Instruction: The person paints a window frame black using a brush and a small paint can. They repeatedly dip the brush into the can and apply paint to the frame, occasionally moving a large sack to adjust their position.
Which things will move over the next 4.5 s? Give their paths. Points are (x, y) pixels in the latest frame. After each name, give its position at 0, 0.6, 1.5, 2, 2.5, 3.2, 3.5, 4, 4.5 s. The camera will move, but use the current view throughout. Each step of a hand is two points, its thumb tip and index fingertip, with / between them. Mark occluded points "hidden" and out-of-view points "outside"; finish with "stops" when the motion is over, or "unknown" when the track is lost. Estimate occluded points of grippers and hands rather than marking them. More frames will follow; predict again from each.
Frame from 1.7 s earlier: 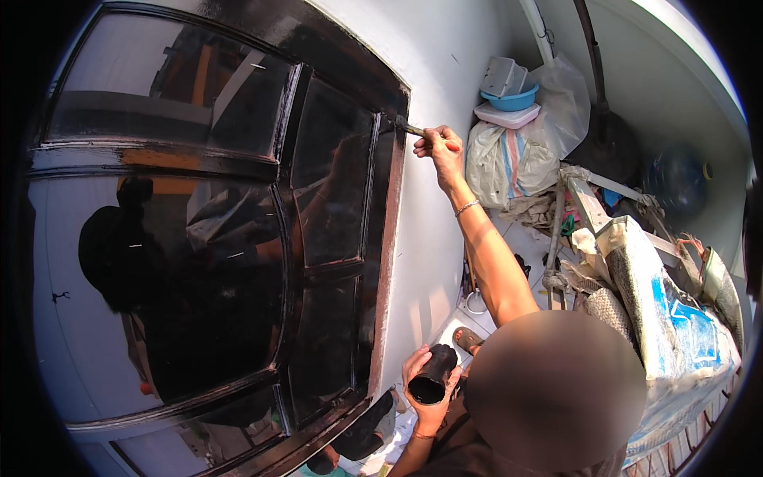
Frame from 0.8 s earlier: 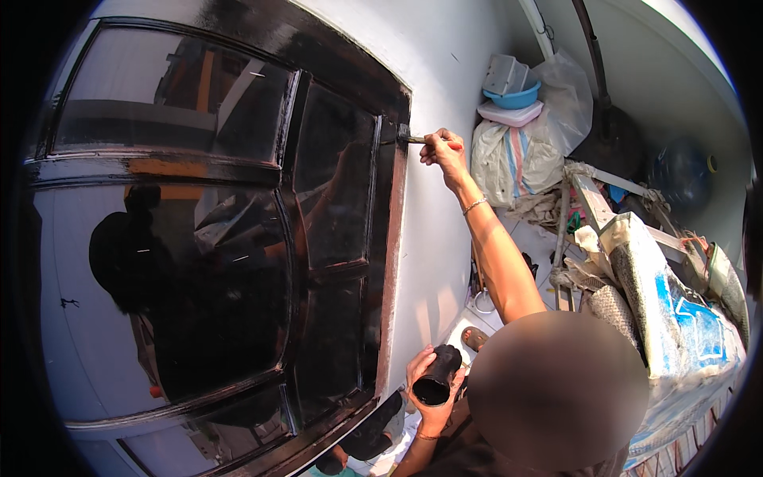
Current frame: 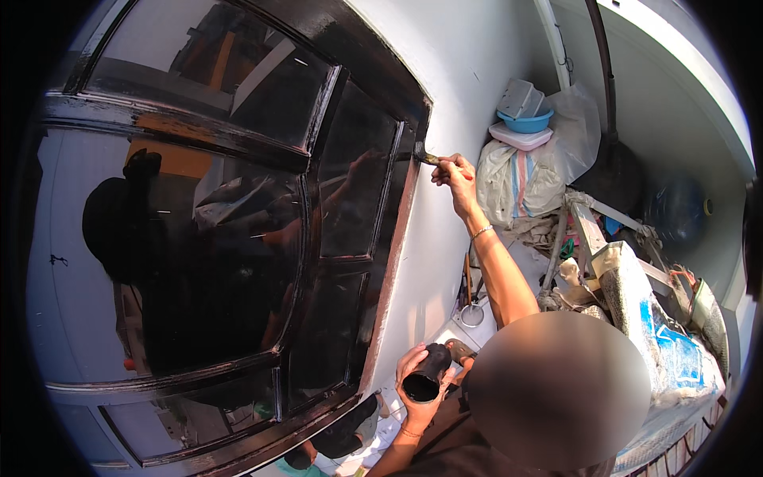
paintbrush with red-tipped handle: (442, 163) (468, 269) outside (372, 472) (382, 440) (417, 351) (440, 309) (455, 292) (463, 291)
small can of black paint: (426, 376) (422, 376) (409, 404) (399, 401) (405, 401) (416, 342) (420, 314) (431, 280) (448, 264)
left hand: (454, 370)/(427, 352) (446, 372)/(423, 359) (427, 405)/(394, 398) (428, 404)/(398, 393) (427, 400)/(396, 390) (434, 345)/(402, 324) (437, 318)/(403, 296) (453, 284)/(416, 260) (467, 269)/(432, 244)
right hand: (442, 161)/(438, 163) (481, 265)/(482, 264) outside/(410, 470) (361, 474)/(377, 469) (374, 442)/(381, 436) (397, 351)/(421, 342) (426, 297)/(451, 298) (456, 306)/(437, 285) (484, 302)/(451, 299)

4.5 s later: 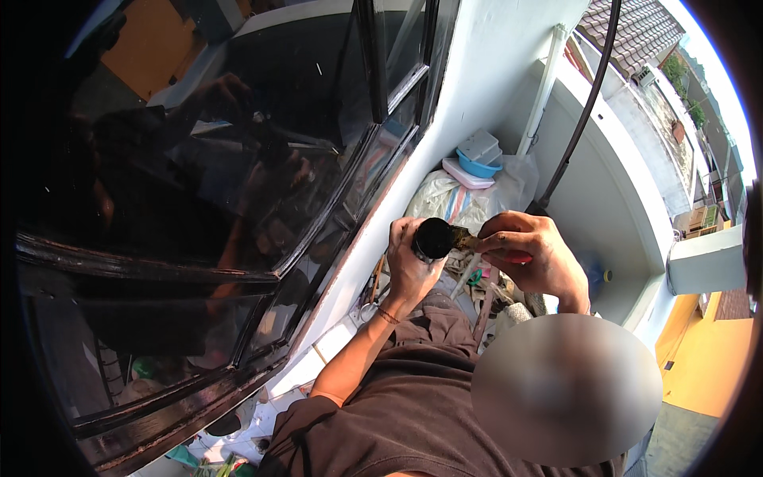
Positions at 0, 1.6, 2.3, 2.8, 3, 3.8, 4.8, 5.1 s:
paintbrush with red-tipped handle: (483, 247) (471, 137) (446, 139) (448, 141) (445, 140) (431, 157) (434, 146) (431, 145)
small can of black paint: (432, 241) (410, 218) (399, 244) (401, 245) (401, 244) (397, 249) (396, 255) (395, 256)
left hand: (443, 250)/(427, 221) (429, 217)/(410, 203) (416, 242)/(401, 223) (418, 244)/(404, 224) (419, 243)/(403, 224) (414, 247)/(399, 228) (414, 251)/(399, 233) unknown
right hand: (489, 259)/(480, 248) (480, 140)/(479, 135) (449, 139)/(448, 137) (450, 140)/(448, 137) (444, 139)/(443, 138) (431, 156)/(431, 153) (431, 149)/(433, 145) (431, 146)/(431, 145)

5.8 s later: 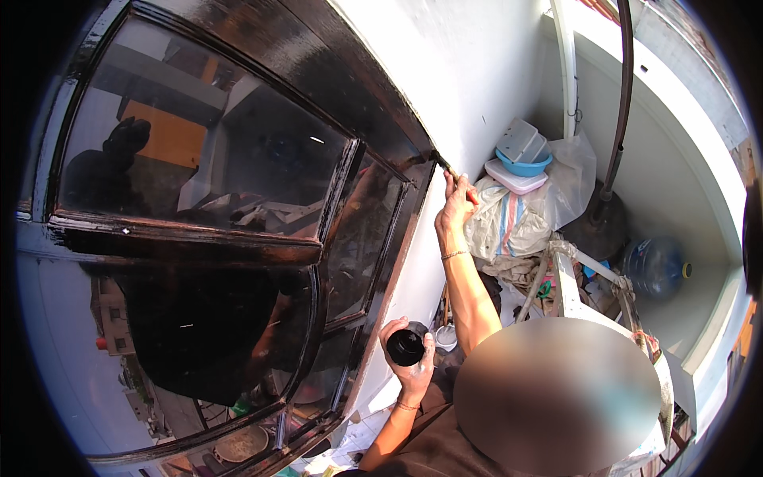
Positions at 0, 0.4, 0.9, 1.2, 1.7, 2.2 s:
right hand: (464, 175)/(458, 182) (454, 171)/(452, 174) (460, 173)/(458, 177) (463, 174)/(461, 180) (482, 181)/(470, 185) (468, 184)/(461, 188)

